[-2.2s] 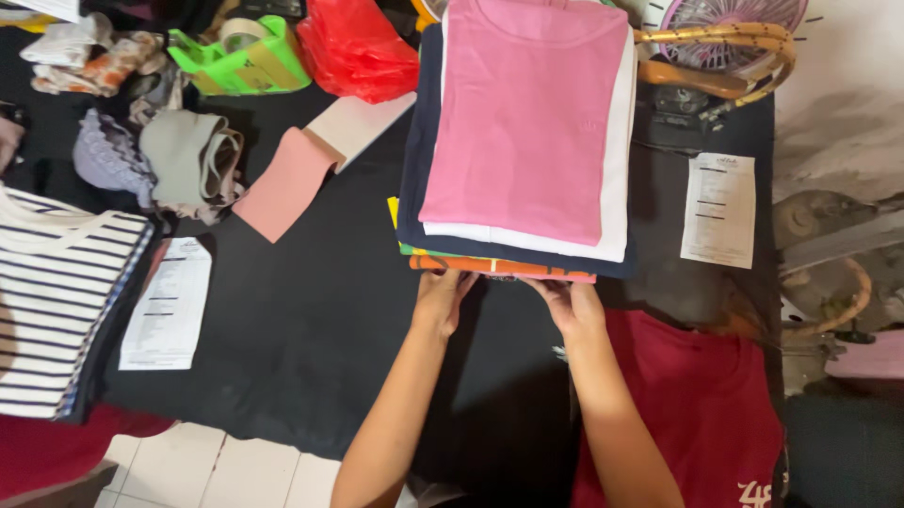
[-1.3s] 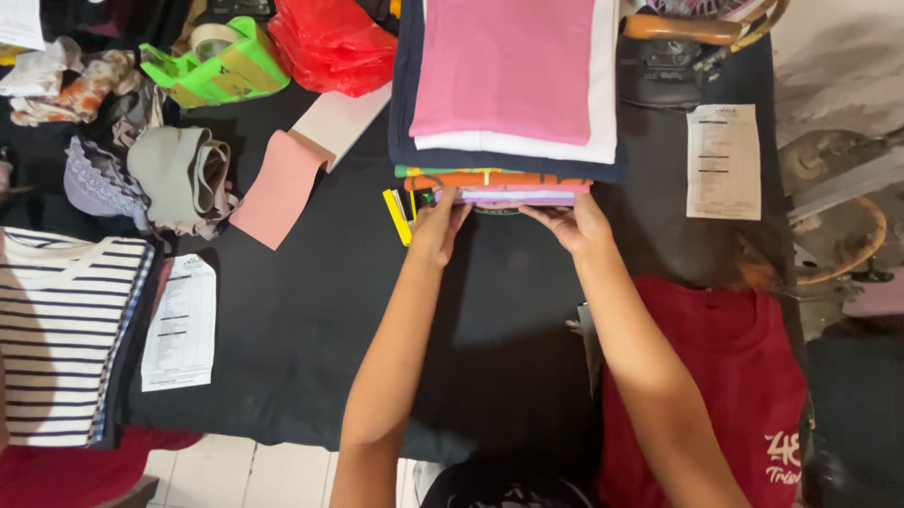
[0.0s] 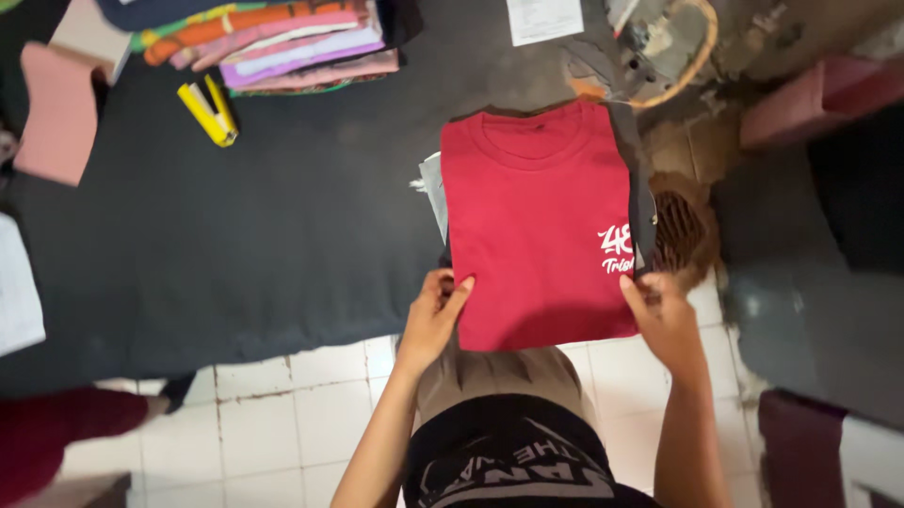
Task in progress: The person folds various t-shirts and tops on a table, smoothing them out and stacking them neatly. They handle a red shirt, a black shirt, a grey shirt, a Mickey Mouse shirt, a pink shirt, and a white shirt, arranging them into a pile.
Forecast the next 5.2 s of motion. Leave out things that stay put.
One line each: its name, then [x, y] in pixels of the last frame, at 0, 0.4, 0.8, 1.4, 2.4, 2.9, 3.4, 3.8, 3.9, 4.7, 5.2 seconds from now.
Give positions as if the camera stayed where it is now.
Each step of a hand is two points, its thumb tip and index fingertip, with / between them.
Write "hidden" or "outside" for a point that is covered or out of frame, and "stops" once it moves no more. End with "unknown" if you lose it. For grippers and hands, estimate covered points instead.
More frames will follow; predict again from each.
red t-shirt with white logo: [538, 229] [556, 224] [549, 239] [341, 232] [307, 213] [328, 214] stops
folded black garment: hidden hidden [534, 222] [534, 222] [534, 222] [534, 222] [529, 230] [540, 222] [542, 226] [561, 210] [486, 185]
left hand: [469, 283]/[461, 277] [495, 293]/[463, 294] [477, 287]/[473, 292] [132, 236]/[180, 236] [338, 273]/[304, 240] [445, 283]/[443, 274] [500, 323]/[472, 316] [505, 306]/[486, 310] [517, 310]/[504, 317] [525, 259]/[507, 253] [384, 250]/[369, 229]
right hand: [624, 283]/[632, 284] [638, 291]/[640, 308] [682, 246]/[670, 259] [485, 141]/[480, 158] [431, 293]/[438, 286] [572, 304]/[602, 267] [592, 284]/[620, 267] [579, 322]/[582, 317] [544, 360]/[533, 359] [642, 245]/[633, 242] [564, 212]/[558, 166]

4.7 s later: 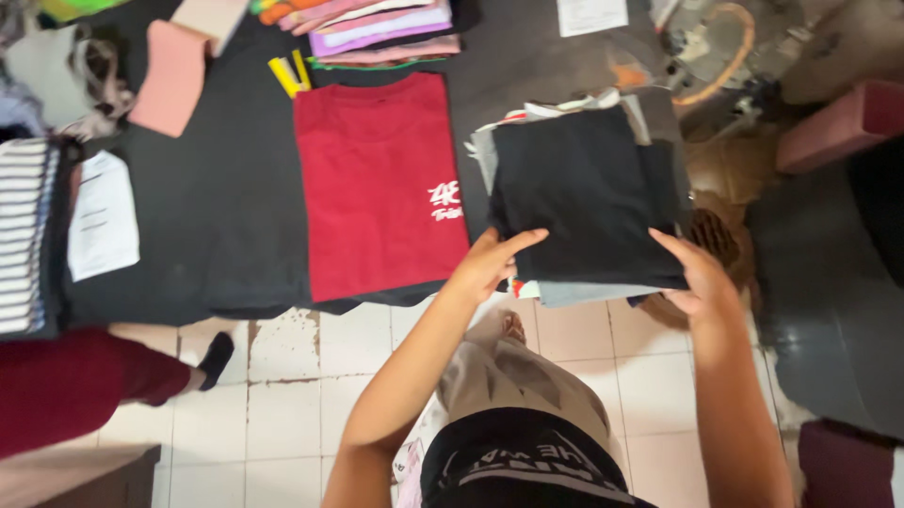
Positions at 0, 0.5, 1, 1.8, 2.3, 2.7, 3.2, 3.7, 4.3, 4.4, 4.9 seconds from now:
folded black garment: [582, 200] [507, 154] [339, 174] [315, 159] [313, 175] [312, 172] [325, 163] [284, 226] [306, 154] [322, 175] [329, 173]
left hand: [542, 235]/[525, 233] [407, 201]/[395, 184] [294, 229]/[278, 203] [275, 224]/[223, 187] [271, 247]/[255, 235] [263, 271]/[279, 270] [288, 267]/[307, 262] [210, 229]/[236, 217] [258, 221]/[258, 188] [289, 241]/[290, 220] [300, 238]/[293, 211]
right hand: [661, 235]/[654, 235] [578, 170]/[575, 128] [398, 205]/[420, 182] [379, 194]/[401, 177] [369, 212]/[396, 198] [394, 251]/[408, 247] [384, 205]/[388, 201] [392, 219]/[382, 197] [382, 213]/[399, 184] [386, 239]/[405, 208] [391, 239]/[406, 211]

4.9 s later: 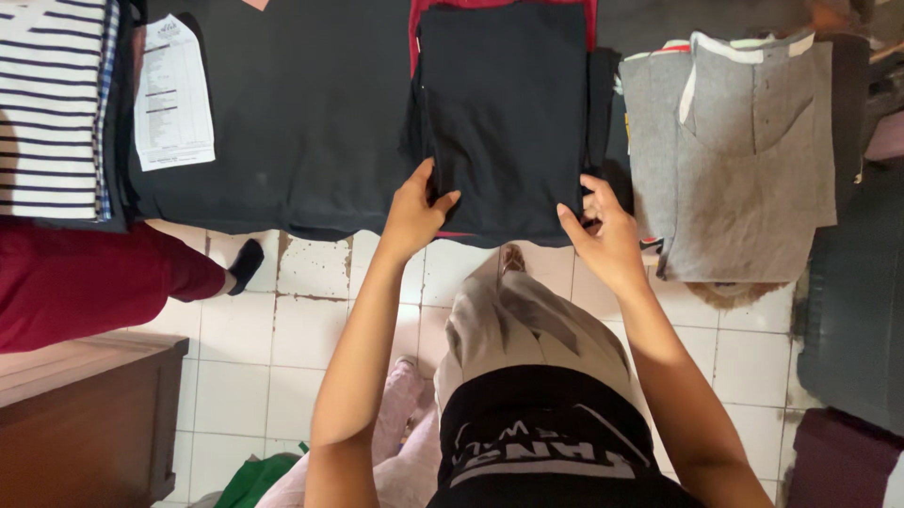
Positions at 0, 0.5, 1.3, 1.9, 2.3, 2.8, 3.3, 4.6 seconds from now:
folded black garment: [504, 124] [502, 124] [492, 117] [495, 140] stops
grey top with white collar trim: [732, 155] [732, 155] [732, 155] [732, 155] [732, 155] [732, 155] [722, 177] [725, 176]
left hand: [456, 194]/[447, 161] [449, 179]/[422, 152] [436, 176]/[407, 150] [497, 138]/[478, 94] [499, 136]/[479, 92] [651, 260]/[641, 223] [677, 262]/[635, 248] [673, 190]/[651, 188]
right hand: [560, 210]/[580, 180] [570, 179]/[594, 154] [563, 170]/[595, 133] [508, 145]/[527, 93] [510, 145]/[530, 92] [732, 237]/[750, 218] [755, 245]/[781, 232] [808, 156]/[785, 156]

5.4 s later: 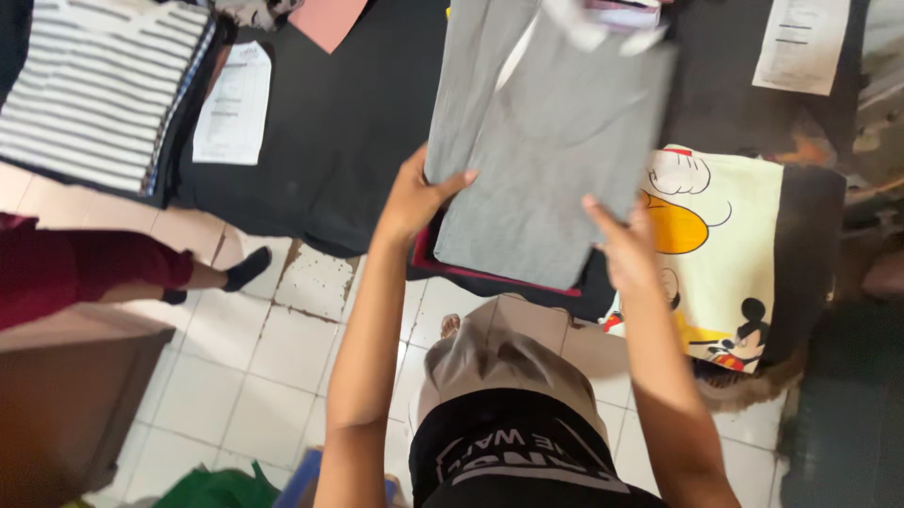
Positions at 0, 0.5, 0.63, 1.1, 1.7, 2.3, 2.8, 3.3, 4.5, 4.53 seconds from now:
grey top with white collar trim: [544, 138] [505, 164] [501, 168] [451, 70] stops
cream Mickey Mouse shirt: [703, 257] [703, 257] [703, 257] [703, 257] [703, 257] [703, 257] [689, 266] [716, 282] [546, 156] [541, 170]
left hand: [476, 176]/[466, 141] [447, 198]/[439, 177] [450, 201]/[421, 165] [483, 125]/[472, 77] [506, 147]/[491, 101] [577, 299]/[568, 243] [647, 349]/[622, 333] [679, 351]/[667, 350] [477, 211]/[479, 205] [473, 218]/[475, 212]
right hand: [584, 200]/[605, 174] [563, 205]/[588, 189] [560, 207]/[603, 189] [550, 145]/[578, 104] [532, 158]/[554, 121] [678, 309]/[700, 289] [741, 343]/[752, 359] [799, 349]/[783, 331] [613, 233]/[606, 217] [606, 238]/[600, 224]

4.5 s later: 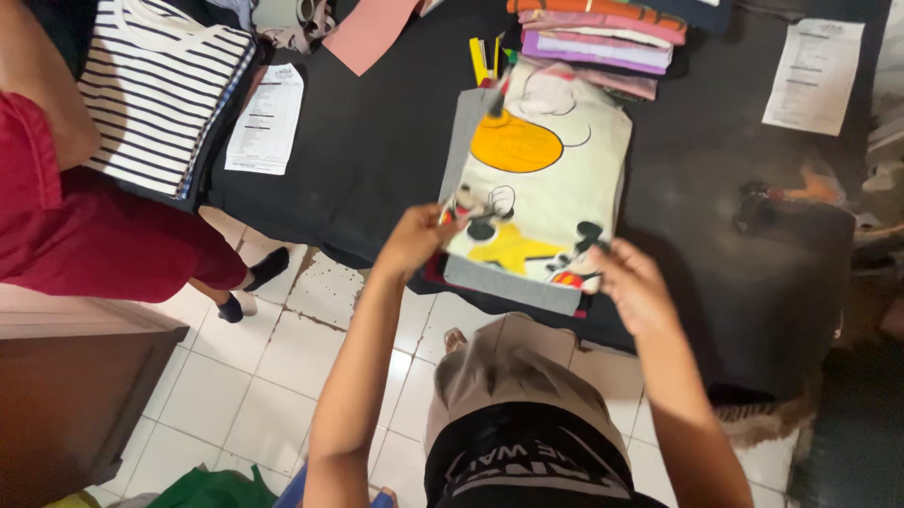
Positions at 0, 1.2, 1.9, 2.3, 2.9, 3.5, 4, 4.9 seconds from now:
cream Mickey Mouse shirt: [540, 176] [537, 190] [538, 207] [531, 213] [539, 194] [546, 200] [548, 208] [536, 207]
left hand: [470, 221]/[473, 214] [452, 202]/[460, 214] [490, 124]/[488, 121] [471, 125]/[473, 134] [479, 161]/[465, 140] [484, 184]/[485, 162] [491, 197]/[498, 175] [528, 131]/[527, 93]
right hand: [600, 247]/[595, 232] [612, 238]/[600, 235] [609, 136]/[614, 129] [606, 143]/[608, 141] [595, 171]/[632, 132] [507, 152]/[522, 130] [518, 162]/[528, 142] [555, 151]/[577, 115]

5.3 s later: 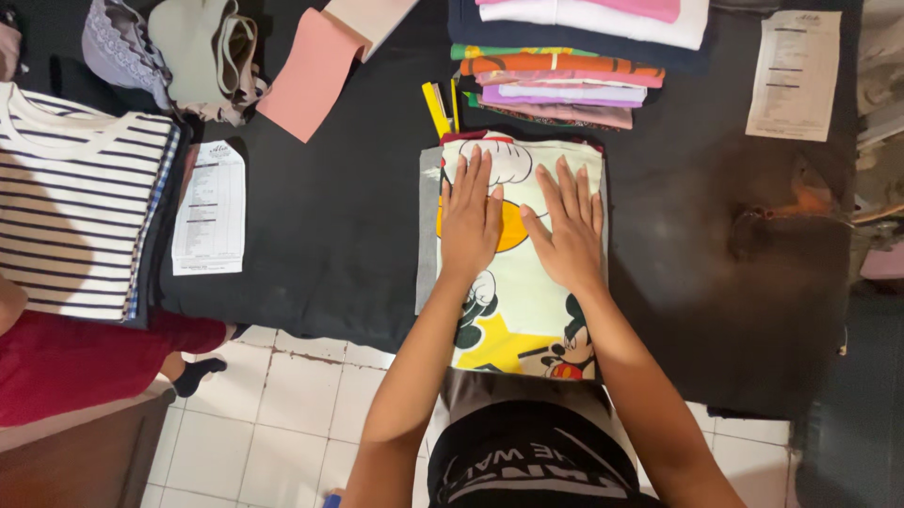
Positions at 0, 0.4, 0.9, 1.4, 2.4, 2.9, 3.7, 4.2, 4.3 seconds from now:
left hand: [500, 191]/[487, 156] [499, 175]/[496, 142] [506, 166]/[502, 139] [510, 248]/[499, 205] [505, 290]/[495, 246] [505, 168]/[492, 135] [502, 163]/[484, 134] [518, 175]/[482, 139] [513, 188]/[477, 148]
right hand: [524, 214]/[541, 170] [527, 187]/[539, 148] [521, 180]/[526, 148] [526, 262]/[541, 217] [528, 292]/[540, 249] [529, 184]/[540, 148] [526, 178]/[531, 149] [540, 190]/[546, 159] [536, 203]/[546, 167]

